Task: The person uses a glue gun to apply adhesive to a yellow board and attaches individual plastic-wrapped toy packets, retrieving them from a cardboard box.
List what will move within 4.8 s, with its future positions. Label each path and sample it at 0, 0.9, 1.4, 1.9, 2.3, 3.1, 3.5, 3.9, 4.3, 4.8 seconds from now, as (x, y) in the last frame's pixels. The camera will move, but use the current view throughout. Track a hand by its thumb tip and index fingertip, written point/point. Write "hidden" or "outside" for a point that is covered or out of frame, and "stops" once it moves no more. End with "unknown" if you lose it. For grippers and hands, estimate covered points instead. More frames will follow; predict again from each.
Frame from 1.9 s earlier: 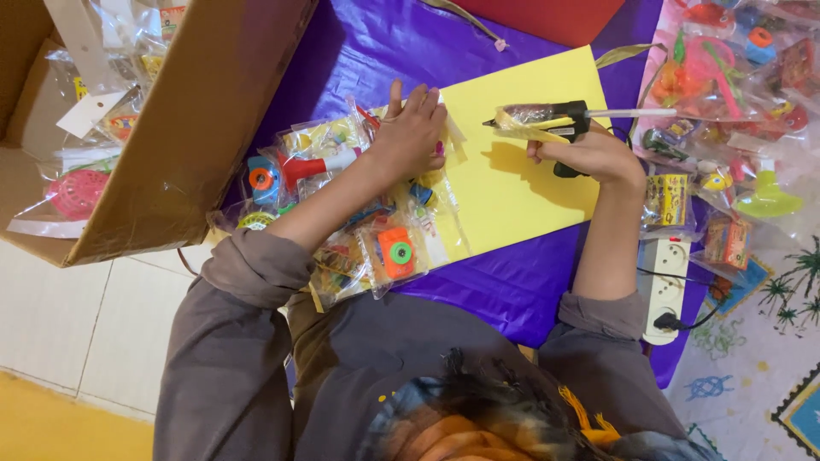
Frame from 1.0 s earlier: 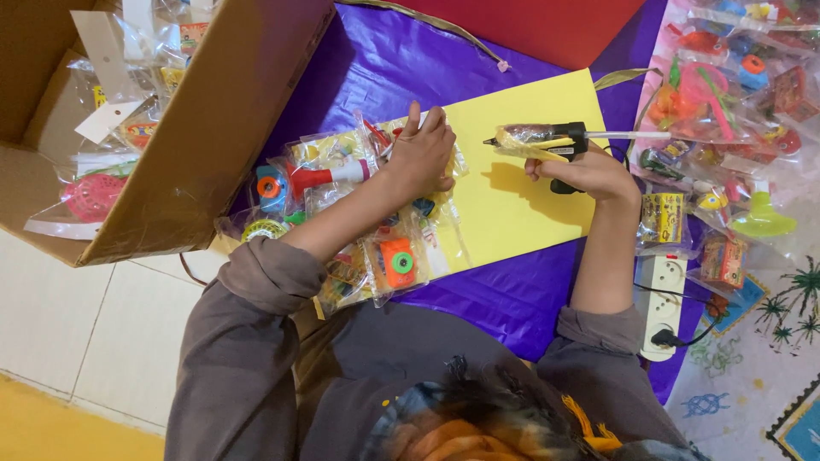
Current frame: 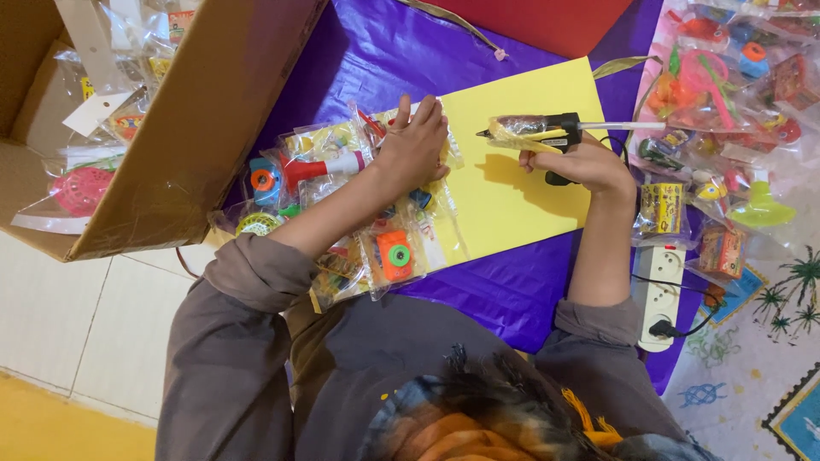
black hot glue gun: (546, 133) (533, 136) (497, 140) (494, 139) (493, 137) (495, 139) (496, 139) (496, 140) (495, 143) (551, 135)
clear packet with red and white toy: (383, 131) (381, 126) (374, 118) (372, 117) (371, 118) (371, 119) (371, 119) (370, 119) (370, 119) (376, 124)
left hand: (444, 168)/(441, 122) (446, 128)/(434, 136) (442, 117)/(425, 139) (443, 114)/(426, 137) (443, 113)/(427, 137) (441, 114)/(427, 137) (442, 114)/(425, 137) (441, 115)/(425, 138) (442, 118)/(425, 139) (442, 138)/(427, 147)
right hand: (537, 166)/(531, 172) (511, 156)/(514, 147) (501, 158)/(511, 155) (502, 155)/(512, 155) (501, 155)/(509, 155) (506, 156)/(512, 157) (505, 157)/(514, 159) (507, 157)/(516, 161) (508, 159)/(515, 165) (540, 155)/(541, 158)

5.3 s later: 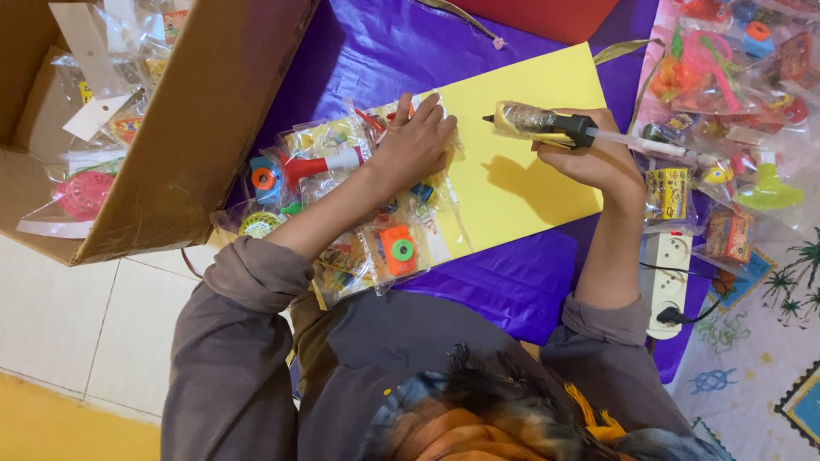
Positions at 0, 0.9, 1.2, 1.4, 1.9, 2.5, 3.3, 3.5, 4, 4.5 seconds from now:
black hot glue gun: (555, 125) (553, 128) (549, 131) (539, 134) (507, 131) stops
left hand: (443, 151)/(445, 125) (447, 148)/(449, 135) (453, 139)/(450, 139) (449, 130)/(446, 131) (442, 116)/(430, 129) stops
right hand: (546, 151)/(545, 153) (545, 149)/(548, 149) (545, 157)/(549, 148) (532, 161)/(537, 149) (515, 150)/(524, 153) (511, 150)/(524, 149) (516, 150)/(531, 151) (517, 150)/(533, 151) stops

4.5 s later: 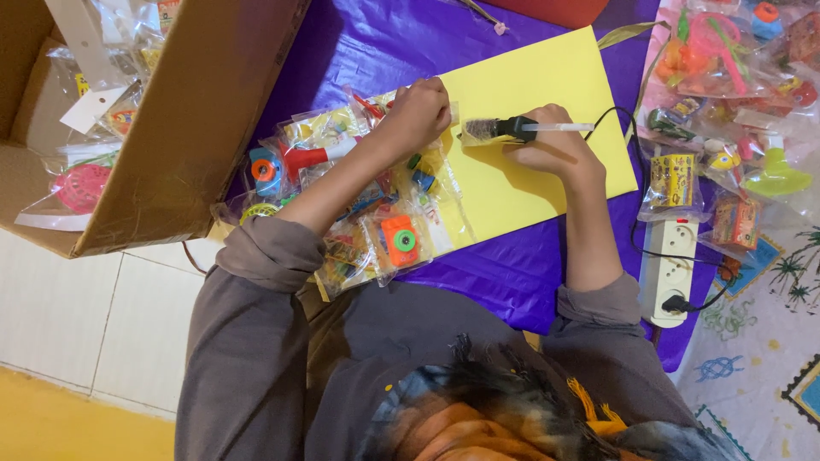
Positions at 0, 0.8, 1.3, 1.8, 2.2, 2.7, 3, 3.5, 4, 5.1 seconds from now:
black hot glue gun: (506, 128) (546, 124) (552, 119) (547, 121) (547, 125) (550, 130) (576, 134) (523, 161) (507, 158) (501, 157)
clear packet with red and white toy: (378, 113) (382, 113) (390, 117) (390, 120) (392, 122) (395, 127) (395, 125) (392, 120) stops
left hand: (442, 109)/(434, 123) (440, 132)/(444, 128) (433, 144)/(446, 134) (440, 148)/(451, 134) (441, 148)/(448, 137) (452, 147)/(454, 147) (447, 143)/(449, 147) (451, 136)/(448, 140) (451, 132)/(451, 134) (449, 125)/(439, 138)
right hand: (518, 148)/(536, 148) (549, 147)/(557, 149) (546, 138)/(559, 143) (545, 141)/(554, 145) (547, 147)/(550, 149) (544, 150)/(540, 145) (554, 154)/(552, 151) (516, 171)/(524, 169) (505, 173)/(519, 170) (511, 165)/(522, 169)

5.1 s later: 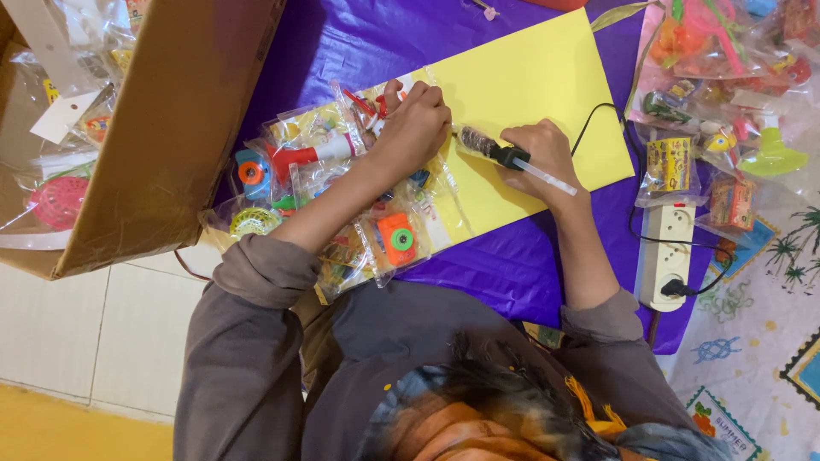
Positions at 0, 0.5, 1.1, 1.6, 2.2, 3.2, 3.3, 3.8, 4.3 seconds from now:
black hot glue gun: (496, 150) (498, 149) (552, 123) (557, 117) (575, 116) (523, 148) (526, 153) (524, 196) (537, 204)
clear packet with red and white toy: (381, 110) (380, 111) (383, 114) (384, 119) (405, 122) stops
left hand: (441, 119)/(432, 132) (440, 124)/(434, 135) (436, 140)/(445, 134) (438, 147)/(447, 144) (380, 81)/(385, 79) (411, 92)/(414, 85) (409, 91)/(414, 86) (407, 95)/(413, 86) (408, 121)/(407, 80)
right hand: (507, 158)/(518, 162) (515, 164)/(525, 168) (534, 157)/(522, 156) (528, 135)/(519, 130) (540, 131)/(533, 121) (521, 144)/(543, 135) (526, 151)/(546, 142) (556, 204)/(541, 179) (727, 274)/(758, 263)

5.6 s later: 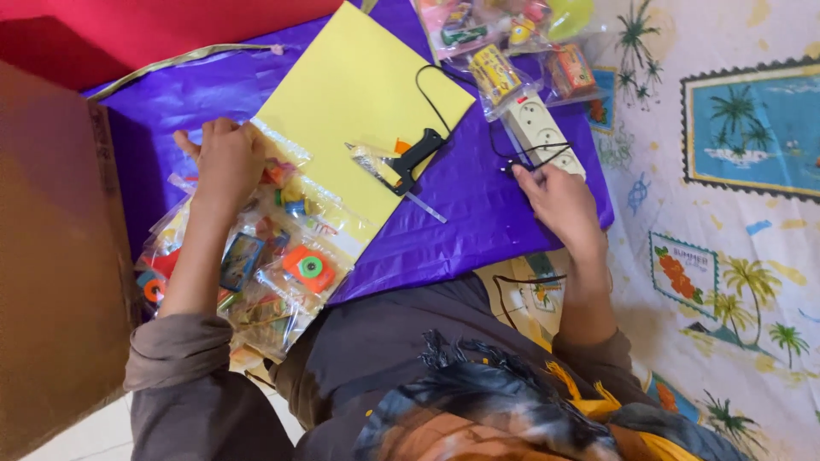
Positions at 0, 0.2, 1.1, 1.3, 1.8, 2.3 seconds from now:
black power plug: (518, 166) (493, 177) hidden hidden hidden hidden
open cardboard box of toy packets: (58, 256) (58, 256) (58, 256) outside outside outside
left hand: (252, 139)/(251, 140) (239, 148)/(232, 138) outside outside (31, 452)/outside (65, 435)/(5, 417)
right hand: (515, 170)/(529, 200) (482, 192)/(500, 225) (242, 234)/(248, 238) (182, 264)/(187, 271) (88, 248)/(68, 261) (161, 169)/(159, 182)

